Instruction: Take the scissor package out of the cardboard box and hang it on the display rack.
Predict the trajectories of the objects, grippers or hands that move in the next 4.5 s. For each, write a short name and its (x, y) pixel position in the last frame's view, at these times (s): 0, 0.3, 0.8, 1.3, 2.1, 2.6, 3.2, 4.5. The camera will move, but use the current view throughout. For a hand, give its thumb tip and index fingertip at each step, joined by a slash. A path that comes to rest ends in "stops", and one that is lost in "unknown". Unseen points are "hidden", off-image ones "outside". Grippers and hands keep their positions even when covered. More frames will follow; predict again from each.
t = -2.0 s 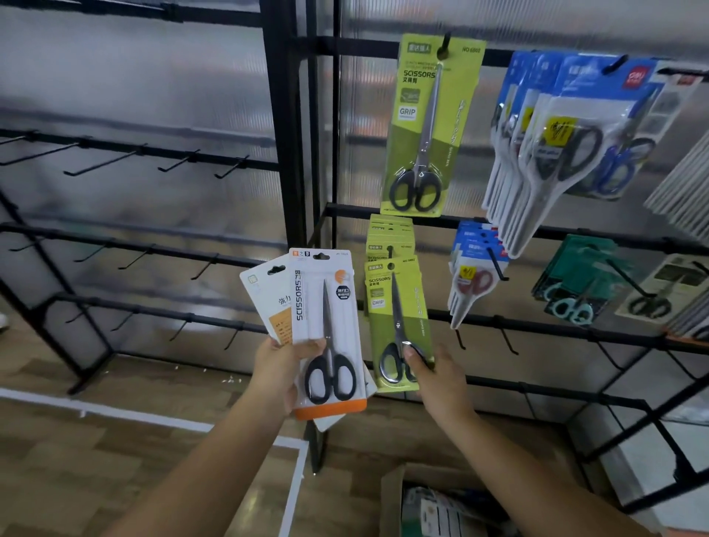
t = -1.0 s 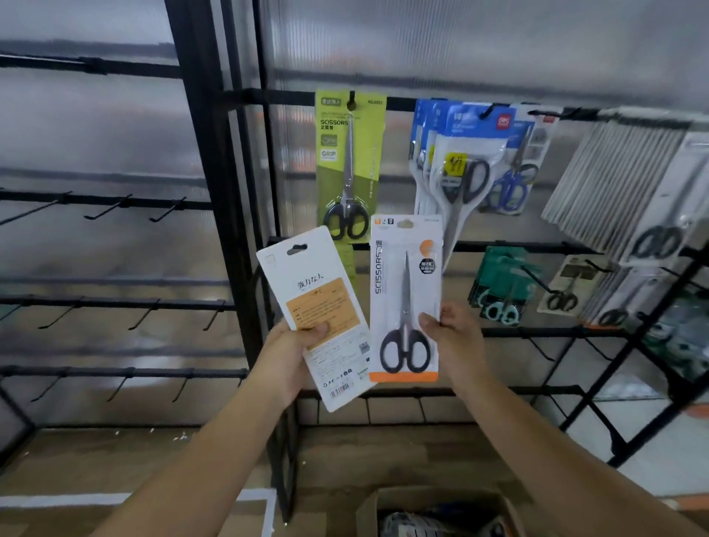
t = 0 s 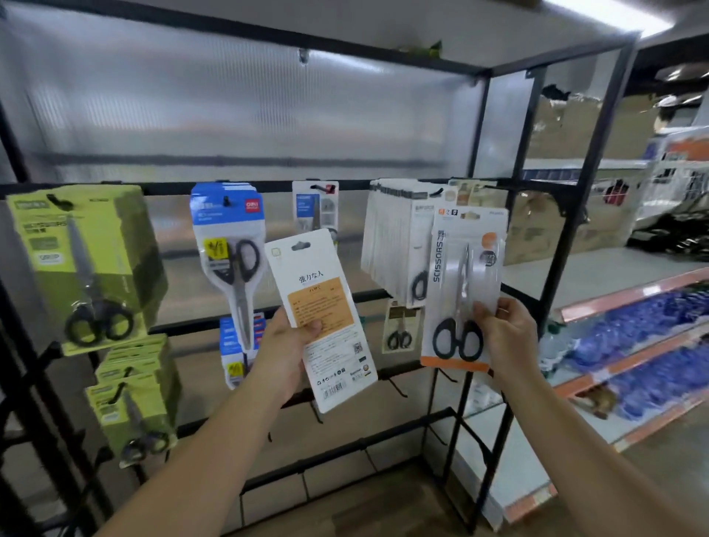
white and orange scissors package: (463, 288) (489, 345) (502, 352) (502, 361) (477, 321) stops
long white scissors package: (321, 319) (336, 345) (399, 360) (416, 363) (458, 370) (517, 372) (436, 386) (444, 246)
left hand: (322, 328)/(322, 302) (331, 351)/(327, 334) (384, 365)/(382, 354) (401, 372)/(399, 359) (438, 374)/(440, 362) (448, 383)/(454, 364) (378, 373)/(382, 364) (410, 277)/(409, 271)
right hand: (474, 301)/(479, 301) (506, 350)/(506, 348) (526, 347)/(525, 331) (526, 354)/(524, 340) (442, 362)/(430, 343) (496, 351)/(505, 328) (411, 370)/(416, 343) (428, 245)/(440, 210)

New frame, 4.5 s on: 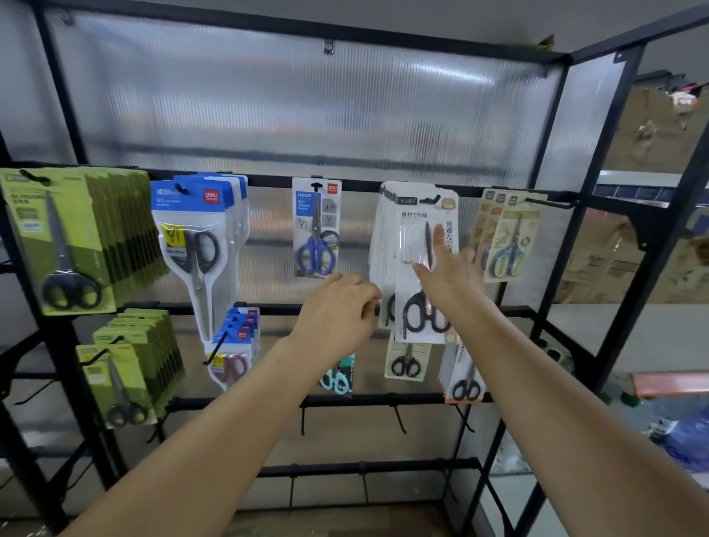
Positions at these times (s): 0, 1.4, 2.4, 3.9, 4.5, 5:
blue-topped pouch of dark scissors: hidden hidden hidden (263, 500) (300, 376) (317, 345)
left hand: (370, 296)/(378, 289) outside outside (269, 504)/(269, 473) (288, 374)/(311, 366) (310, 335)/(321, 318)
right hand: (418, 262)/(444, 222) outside outside (300, 471)/(306, 449) (328, 292)/(319, 291) (302, 300)/(308, 274)

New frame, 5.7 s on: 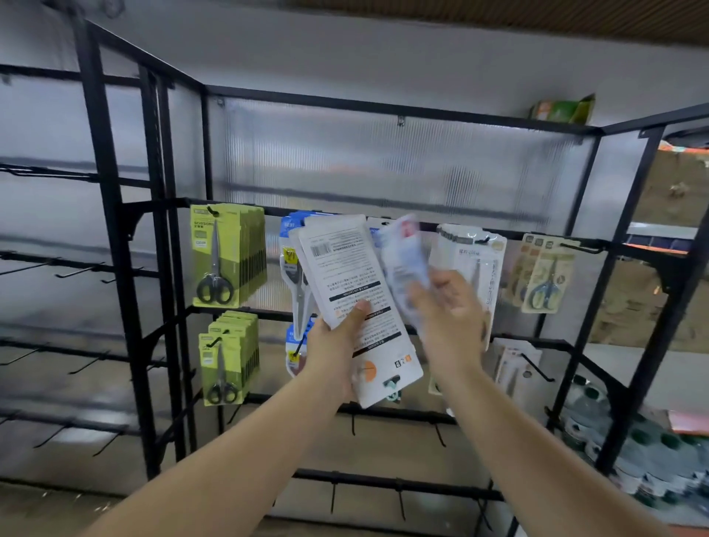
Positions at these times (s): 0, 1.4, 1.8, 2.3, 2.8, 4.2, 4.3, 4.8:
blue-topped pouch of dark scissors: (405, 271) (298, 399) (301, 397) (297, 379) (301, 359) stops
white and orange scissors package: hidden hidden hidden hidden hidden (230, 351) (221, 352) (272, 346)
white and orange scissors package: hidden hidden hidden hidden hidden (254, 304) (247, 305) (308, 306)
white and orange scissors package: hidden hidden hidden hidden hidden (185, 312) (194, 312) (239, 309)
left hand: (370, 301)/(363, 303) (242, 402)/(240, 408) (241, 395)/(245, 403) (226, 392)/(233, 399) (223, 411)/(227, 395) (241, 385)/(265, 365) (237, 388)/(263, 367) (244, 387)/(260, 366)
right hand: (405, 283)/(410, 281) (295, 395)/(306, 355) (296, 392)/(314, 354) (294, 378)/(314, 345) (277, 360)/(258, 379) (269, 377)/(274, 372) (272, 371)/(271, 372) (274, 406)/(280, 405)

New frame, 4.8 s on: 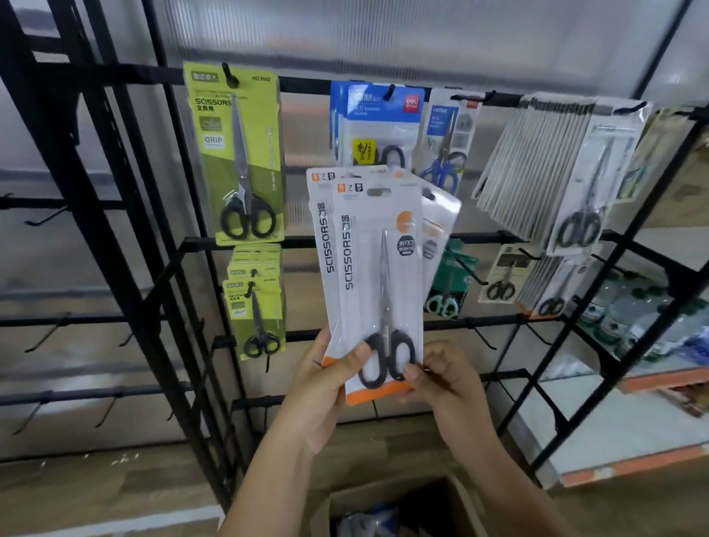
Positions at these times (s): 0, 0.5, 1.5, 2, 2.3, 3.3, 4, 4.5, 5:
white and orange scissors package: (379, 290) (522, 249) (687, 240) outside outside outside (685, 273) stops
white and orange scissors package: (438, 227) (538, 293) (608, 225) (605, 204) (562, 224) (542, 277) (545, 281) (586, 289) (635, 332)
white and orange scissors package: (321, 244) (405, 234) (520, 244) (578, 190) (549, 219) (526, 262) (525, 263) (547, 289) (551, 289)
left hand: (373, 356)/(369, 319) (466, 330)/(445, 298) (614, 316)/(546, 290) (631, 327)/(578, 295) (634, 348)/(594, 316) (564, 322)/(548, 305) (570, 328)/(545, 309) (574, 330)/(550, 320) (570, 333)/(548, 320)
right hand: (400, 366)/(408, 364) (471, 339)/(479, 322) (577, 315)/(601, 242) (607, 294)/(629, 240) (607, 300)/(639, 243) (679, 362)/(669, 337) (632, 321)/(622, 301) (613, 339)/(622, 327) (675, 373)/(663, 346)

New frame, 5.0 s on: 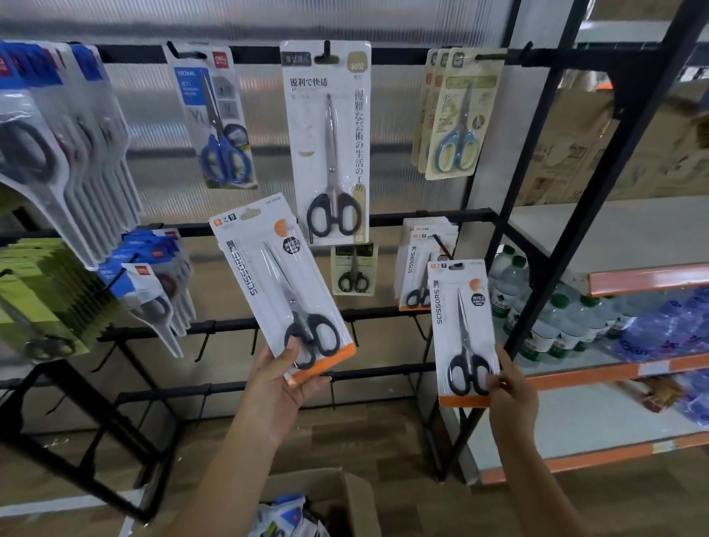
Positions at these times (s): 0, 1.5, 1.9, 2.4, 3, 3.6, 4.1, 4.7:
white and orange scissors package: (463, 332) (425, 278) hidden hidden hidden hidden hidden hidden
white and orange scissors package: (284, 290) (457, 317) (418, 285) stops
white and orange scissors package: hidden hidden outside outside outside (307, 535) (287, 532) outside
left hand: (299, 343)/(304, 325) (348, 341)/(351, 326) (309, 350)/(309, 344) (210, 525)/(212, 517) outside outside outside outside
right hand: (490, 383)/(486, 350) (484, 345)/(482, 313) (399, 324)/(395, 313) (317, 506)/(313, 496) outside/(333, 531) (308, 530)/(305, 525) outside outside/(292, 524)

